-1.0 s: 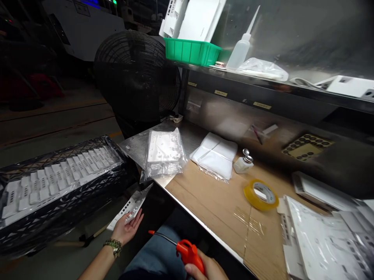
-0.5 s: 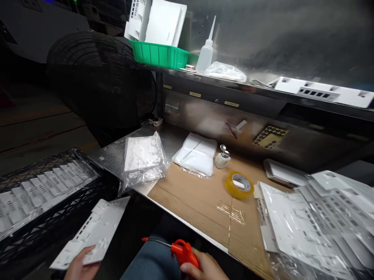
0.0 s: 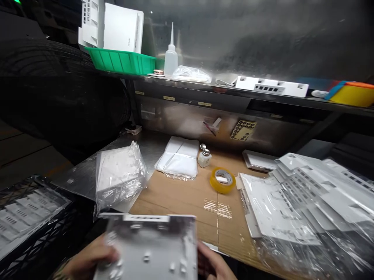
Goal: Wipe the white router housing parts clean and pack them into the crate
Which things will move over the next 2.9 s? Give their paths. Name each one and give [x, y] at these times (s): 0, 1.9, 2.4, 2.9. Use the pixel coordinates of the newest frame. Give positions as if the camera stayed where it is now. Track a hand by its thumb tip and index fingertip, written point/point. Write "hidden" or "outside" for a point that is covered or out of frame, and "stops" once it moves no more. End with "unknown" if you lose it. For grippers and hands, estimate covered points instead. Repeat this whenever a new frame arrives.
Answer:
white router housing: [149, 250] hidden [181, 206] [221, 199]
clear plastic bag: hidden [181, 157] [191, 172] [203, 171]
left hand: [123, 245]/[133, 226] [177, 157]/[175, 157] [197, 181]/[196, 180] [197, 172]/[198, 165]

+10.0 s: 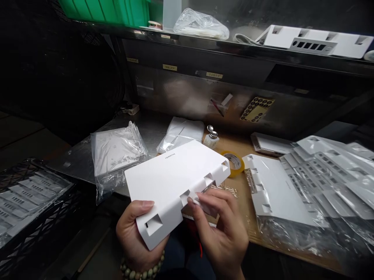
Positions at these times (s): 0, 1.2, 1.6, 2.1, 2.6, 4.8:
white router housing: [177, 184] [190, 188] [190, 183] [192, 183] [194, 193] [187, 178]
small white wipe: [194, 198] [222, 195] [216, 187] [268, 197] [265, 204] [195, 207]
left hand: [153, 199]/[144, 197] [154, 191]/[163, 172] [159, 189]/[164, 169] [131, 179]/[164, 168] [116, 186]/[149, 178] [178, 176]/[186, 162]
right hand: [196, 204]/[198, 196] [220, 196]/[224, 195] [216, 193]/[219, 188] [253, 192]/[259, 187] [257, 200]/[251, 197] [187, 216]/[184, 205]

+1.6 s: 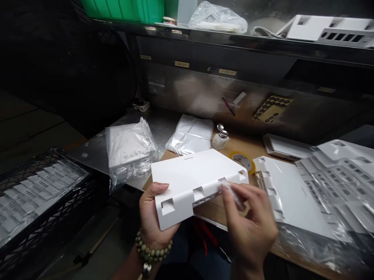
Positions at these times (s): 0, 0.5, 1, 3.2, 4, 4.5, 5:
white router housing: [199, 181] [202, 181] [203, 191] [196, 175] [194, 175] [189, 177] [184, 179]
small white wipe: [227, 187] [280, 202] [278, 209] [202, 206] [188, 209] [246, 197] [242, 201]
left hand: [169, 184]/[173, 165] [142, 172]/[175, 164] [129, 178]/[160, 173] [188, 173]/[195, 159] [184, 178]/[178, 148] unknown
right hand: [226, 193]/[229, 188] [266, 196]/[272, 192] [269, 204]/[262, 201] [196, 213]/[194, 202] [200, 213]/[195, 208] [250, 204]/[248, 199] [245, 207]/[243, 200]

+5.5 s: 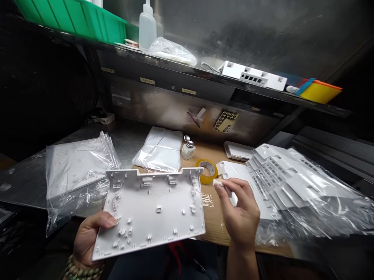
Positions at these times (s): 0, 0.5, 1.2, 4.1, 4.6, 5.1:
white router housing: [152, 212] [156, 221] [170, 205] hidden hidden hidden
small white wipe: [218, 184] [212, 179] [206, 179] [206, 172] stops
left hand: [113, 221]/[126, 186] [117, 235]/[133, 194] [153, 221]/[150, 177] unknown
right hand: [219, 187]/[219, 184] [215, 182]/[214, 178] [206, 182]/[206, 178] unknown

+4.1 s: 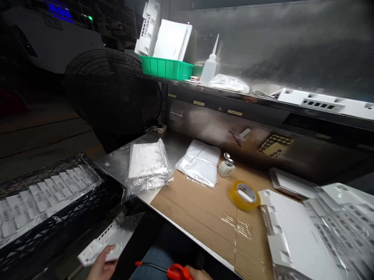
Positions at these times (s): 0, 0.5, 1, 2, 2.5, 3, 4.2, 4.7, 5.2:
white router housing: hidden hidden hidden [268, 237] [225, 195] [224, 194] [238, 218] [242, 210] [217, 205]
clear plastic bag: hidden hidden hidden [205, 162] [204, 158] [204, 160] [230, 181] [240, 208] [217, 212]

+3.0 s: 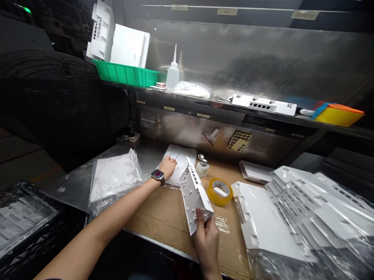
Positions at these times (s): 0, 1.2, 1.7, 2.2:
white router housing: [195, 198] [210, 218] [209, 211] [180, 214]
clear plastic bag: [179, 166] [200, 183] [207, 209] [180, 223]
left hand: [180, 168]/[180, 165] [193, 187]/[210, 184] [232, 276]/[251, 227] [178, 209]/[178, 188]
right hand: [199, 211]/[197, 211] [218, 228]/[217, 227] [216, 252]/[215, 229] [197, 262]/[191, 242]

